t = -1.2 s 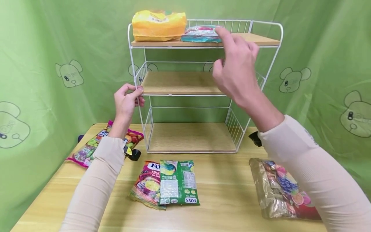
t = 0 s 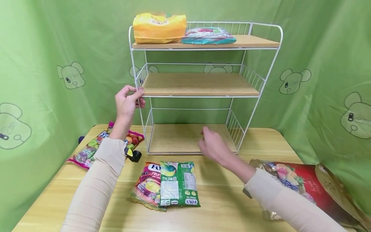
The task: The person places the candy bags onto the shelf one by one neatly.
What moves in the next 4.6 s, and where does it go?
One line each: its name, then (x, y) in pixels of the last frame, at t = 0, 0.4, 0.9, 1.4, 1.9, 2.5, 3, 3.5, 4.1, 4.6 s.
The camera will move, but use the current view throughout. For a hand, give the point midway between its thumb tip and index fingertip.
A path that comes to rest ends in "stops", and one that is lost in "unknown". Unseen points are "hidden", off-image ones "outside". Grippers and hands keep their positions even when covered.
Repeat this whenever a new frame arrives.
green Fox's candy bag: (179, 184) (179, 184) (179, 184) (179, 184) (182, 184) (186, 182) (192, 161) (193, 150) (195, 163) (195, 176)
right hand: (209, 136) (202, 156) (199, 165) (198, 168) (198, 168) (199, 170) (207, 151) (210, 145) (214, 166) (209, 177)

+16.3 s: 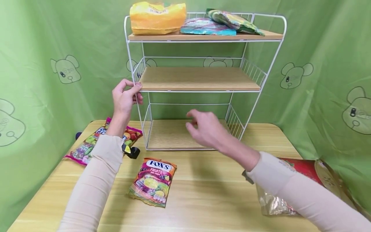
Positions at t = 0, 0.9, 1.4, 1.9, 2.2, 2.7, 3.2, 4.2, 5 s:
red-orange Fox's Fruits candy bag: (153, 182) (153, 182) (153, 182) (151, 182) (151, 182) (159, 180) (167, 177) (205, 171) (205, 170)

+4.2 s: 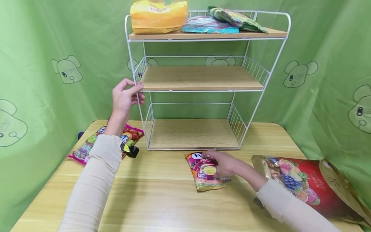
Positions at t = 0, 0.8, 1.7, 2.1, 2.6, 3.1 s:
red-orange Fox's Fruits candy bag: (207, 171) (207, 170) (207, 170) (208, 168) (208, 166) (211, 164)
right hand: (218, 166) (224, 166) (224, 164) (226, 158) (222, 157) (226, 153)

